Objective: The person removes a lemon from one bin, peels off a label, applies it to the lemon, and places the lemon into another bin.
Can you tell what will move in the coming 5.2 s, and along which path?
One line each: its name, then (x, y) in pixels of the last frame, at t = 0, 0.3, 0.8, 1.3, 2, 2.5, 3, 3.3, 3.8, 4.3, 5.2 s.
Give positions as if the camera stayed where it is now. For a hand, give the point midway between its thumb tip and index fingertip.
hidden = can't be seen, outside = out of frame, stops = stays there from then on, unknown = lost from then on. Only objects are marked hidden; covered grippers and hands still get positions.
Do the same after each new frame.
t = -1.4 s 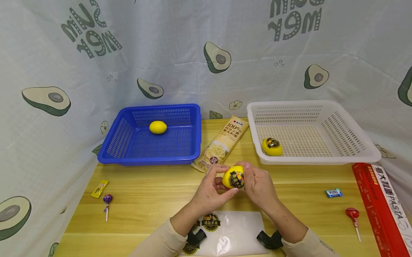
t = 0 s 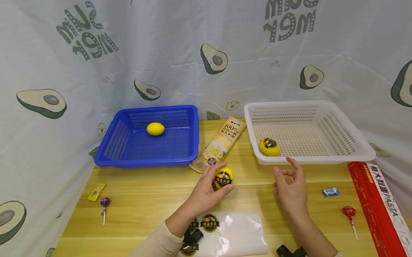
yellow lemon: (223, 178) (225, 178) (231, 164) (258, 125) (263, 126) (260, 129) stops
yellow lemon: (155, 128) (155, 128) (155, 128) (155, 128) (155, 128) (155, 128) (155, 128) (155, 129) (154, 129) (155, 130) (170, 139)
left hand: (238, 176) (239, 177) (245, 163) (269, 126) (274, 125) (269, 125) (233, 138) (187, 123) (160, 122) (163, 129) (178, 133)
right hand: (289, 163) (313, 157) (315, 156) (314, 156) (314, 157) (313, 157) (288, 161) (235, 164) (199, 149) (198, 150) (213, 155)

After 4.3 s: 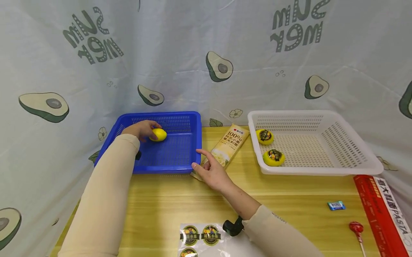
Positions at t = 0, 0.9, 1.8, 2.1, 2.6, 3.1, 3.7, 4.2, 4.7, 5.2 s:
yellow lemon: (158, 135) (175, 148) (229, 204) (229, 204) (223, 204) stops
left hand: (165, 134) (183, 140) (237, 195) (238, 195) (233, 195) (231, 198) (213, 229) (216, 235) stops
right hand: (201, 158) (217, 163) (220, 241) (221, 240) (221, 238) (220, 239) (222, 236) stops

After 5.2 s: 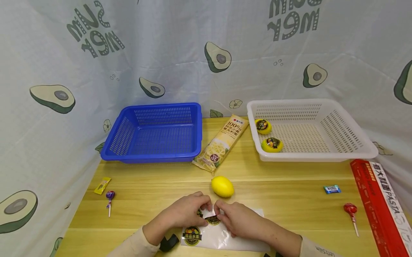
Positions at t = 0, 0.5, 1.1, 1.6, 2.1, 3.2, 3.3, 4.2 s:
round black and gold label sticker: (212, 218) (227, 190) (224, 179) (223, 176) (220, 179) (216, 180) stops
left hand: (216, 221) (220, 204) (226, 183) (224, 180) (221, 179) (218, 179) (218, 179) (219, 182)
right hand: (223, 219) (239, 190) (232, 175) (236, 176) (234, 177) (230, 180) stops

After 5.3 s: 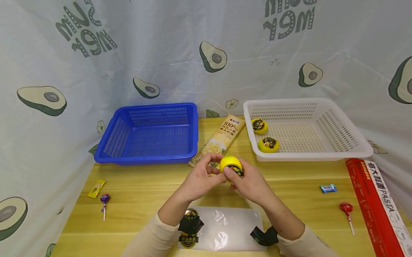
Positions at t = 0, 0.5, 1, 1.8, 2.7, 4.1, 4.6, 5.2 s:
yellow lemon: (230, 168) (230, 169) (220, 169) (218, 172) (221, 173) (230, 167) (230, 169) (230, 166)
round black and gold label sticker: (234, 171) (232, 174) (219, 174) (220, 176) (221, 177) (230, 170) (232, 171) (228, 166)
left hand: (234, 167) (236, 167) (236, 165) (229, 160) (229, 160) (242, 169) (242, 171) (240, 167)
right hand: (233, 168) (243, 165) (231, 164) (231, 163) (230, 164) (245, 160) (246, 161) (238, 164)

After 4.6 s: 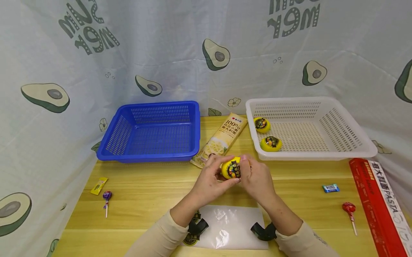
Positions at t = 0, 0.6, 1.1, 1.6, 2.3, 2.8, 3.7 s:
yellow lemon: (232, 168) (232, 165) (225, 162) (235, 166) (257, 137) (272, 123) (271, 135)
round black and gold label sticker: (234, 170) (230, 165) (224, 163) (235, 166) (259, 137) (275, 122) (272, 133)
left hand: (245, 170) (242, 166) (236, 163) (246, 168) (267, 138) (282, 124) (269, 125)
right hand: (249, 160) (240, 163) (264, 159) (320, 151) stops

